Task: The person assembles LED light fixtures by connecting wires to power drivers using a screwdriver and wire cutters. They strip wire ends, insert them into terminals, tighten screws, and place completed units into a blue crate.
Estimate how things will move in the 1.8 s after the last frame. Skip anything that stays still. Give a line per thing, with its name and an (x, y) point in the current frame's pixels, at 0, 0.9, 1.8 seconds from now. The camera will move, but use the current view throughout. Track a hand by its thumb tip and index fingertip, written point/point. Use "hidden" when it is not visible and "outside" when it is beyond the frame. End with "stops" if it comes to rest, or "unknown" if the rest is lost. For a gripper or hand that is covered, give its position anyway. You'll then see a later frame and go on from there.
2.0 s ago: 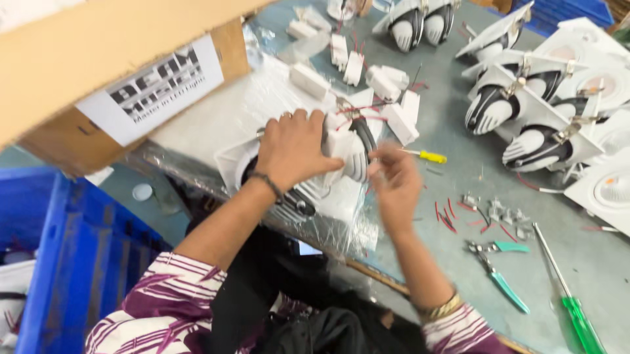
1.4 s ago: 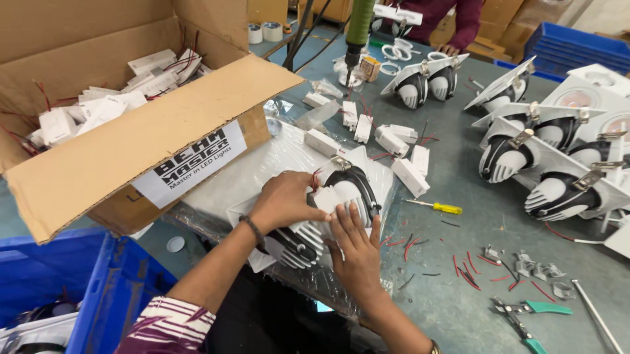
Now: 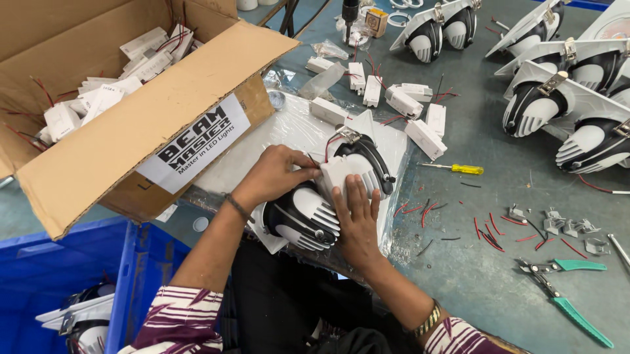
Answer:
left hand: (316, 175)/(314, 166) (320, 163)/(312, 152) (327, 158)/(318, 163)
right hand: (330, 219)/(337, 188) (317, 219)/(329, 181) (332, 222)/(327, 189)

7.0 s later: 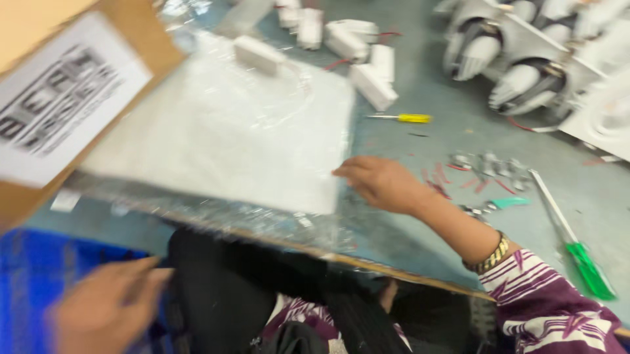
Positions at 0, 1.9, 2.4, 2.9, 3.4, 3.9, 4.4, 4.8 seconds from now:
white twin LED spotlight fixture: (507, 64) (347, 113) (294, 183) (302, 184) (341, 208) (359, 207) (383, 204) (379, 208)
teal-handled wire stripper: (494, 206) (494, 206) (494, 206) (494, 206) (494, 206) (494, 206) (494, 206) (494, 232)
left hand: (162, 270)/(146, 249) (305, 60)/(302, 62) (266, 149)/(265, 159) (353, 192)/(354, 171) (400, 243)/(406, 236) (411, 245)/(410, 245) (432, 249)/(430, 247) (438, 247)/(431, 246)
right hand: (349, 185)/(337, 173) outside (384, 165)/(383, 161) (390, 184)/(390, 186) (417, 245)/(410, 239) (441, 257)/(435, 249) (549, 242)/(582, 225) (465, 255)/(484, 205)

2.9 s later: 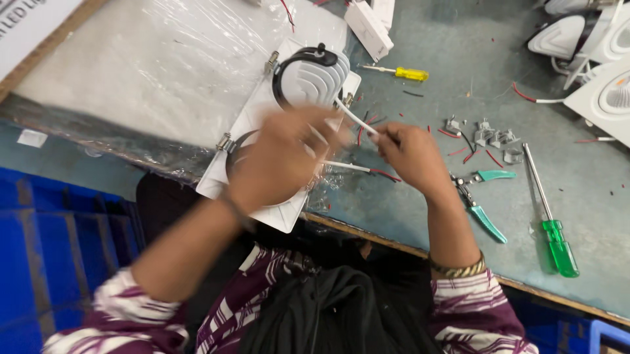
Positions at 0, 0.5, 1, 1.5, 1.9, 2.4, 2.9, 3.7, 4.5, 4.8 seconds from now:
white twin LED spotlight fixture: (281, 128) (309, 155) (320, 156) (332, 154) (327, 159) (336, 154) (331, 154) (322, 155) (313, 155) (326, 151)
teal-handled wire stripper: (478, 195) (478, 195) (478, 195) (478, 195) (478, 198) (516, 224) (463, 236) (463, 237) (522, 265) (464, 259)
left hand: (338, 142)/(341, 119) (383, 203)/(389, 196) (393, 206)/(393, 205) (414, 211)/(412, 208) (420, 209)/(413, 208) (439, 198)/(436, 197) (440, 205)/(441, 204) (439, 204)/(439, 203) (353, 239)/(358, 236) (397, 198)/(400, 191)
right hand: (380, 141)/(380, 144) (399, 206)/(393, 199) (421, 220)/(417, 211) (530, 213)/(566, 199) (446, 219)/(474, 171) (488, 241)/(497, 206) (445, 282)/(436, 219) (448, 275)/(434, 219) (490, 305)/(493, 233) (440, 304)/(428, 236)

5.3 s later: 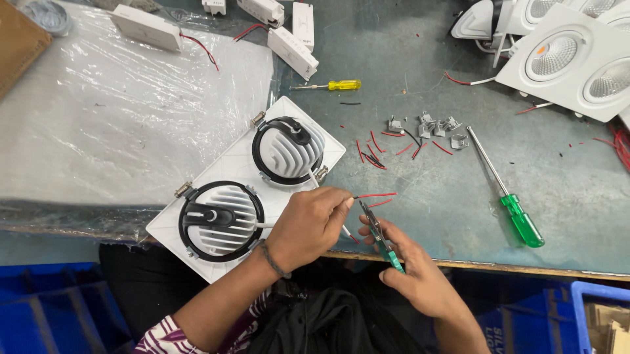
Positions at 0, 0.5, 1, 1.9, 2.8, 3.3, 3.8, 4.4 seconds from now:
teal-handled wire stripper: (380, 238) (378, 236) (376, 233) (377, 232) (379, 233) (431, 232) (434, 237) (392, 243)
left hand: (352, 201)/(350, 200) (355, 205)/(354, 207) (358, 206)/(358, 209) (356, 202)/(355, 202) (356, 208)/(352, 211) (349, 203)/(356, 193) (368, 217)/(374, 209) (362, 205)/(363, 201)
right hand: (387, 281)/(364, 218) (387, 279)/(366, 218) (384, 278)/(368, 217) (379, 268)/(365, 224) (379, 269)/(364, 227) (429, 275)/(417, 208) (426, 280)/(417, 215) (389, 288)/(367, 223)

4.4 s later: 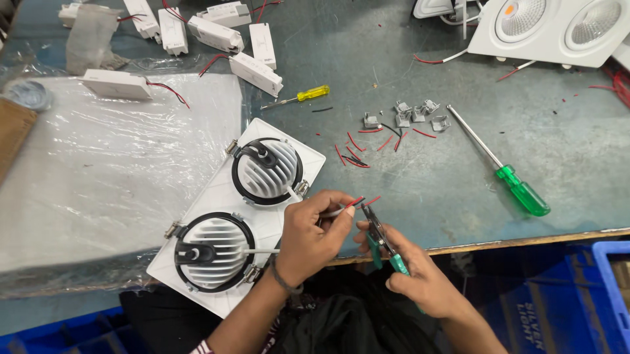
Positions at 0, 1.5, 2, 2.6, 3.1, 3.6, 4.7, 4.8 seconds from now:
teal-handled wire stripper: (382, 243) (400, 242) (394, 244) (393, 240) (623, 205) (504, 216) (388, 234) (381, 244)
left hand: (350, 209)/(351, 204) (354, 208)/(350, 209) (359, 215)/(360, 209) (360, 213)/(359, 206) (341, 201)/(339, 205) (326, 279)/(323, 261) (313, 207)/(307, 198) (316, 209)/(311, 199)
right hand: (393, 285)/(362, 224) (413, 276)/(396, 222) (401, 271)/(381, 224) (398, 265)/(383, 233) (593, 188)/(626, 146) (483, 252)/(487, 192) (401, 278)/(366, 224) (392, 290)/(357, 234)

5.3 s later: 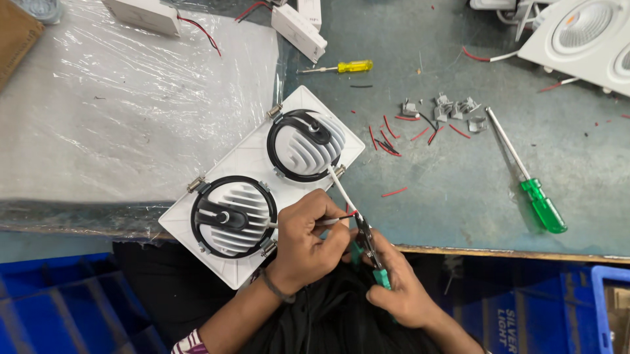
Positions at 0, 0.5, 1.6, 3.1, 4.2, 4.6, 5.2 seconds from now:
white twin LED spotlight fixture: (266, 185) (270, 182) (265, 188) (262, 191) (237, 181) (192, 154) (187, 152)
teal-handled wire stripper: (368, 251) (366, 264) (381, 271) (527, 282) (468, 175) (468, 175) hidden
pair of white LED drivers: (302, 26) (302, 26) (302, 26) (302, 26) (302, 26) (302, 21) (437, 60)
left hand: (342, 220)/(339, 222) (338, 237)/(339, 236) (342, 223)/(340, 222) (344, 241)/(351, 229) (235, 225)/(197, 193) (205, 185)/(159, 162) (194, 203)/(123, 187)
right hand: (373, 296)/(354, 231) (363, 298)/(347, 243) (367, 309)/(357, 252) (482, 301)/(514, 257) (362, 109)/(364, 83) (262, 31)/outside (437, 36)/(435, 13)

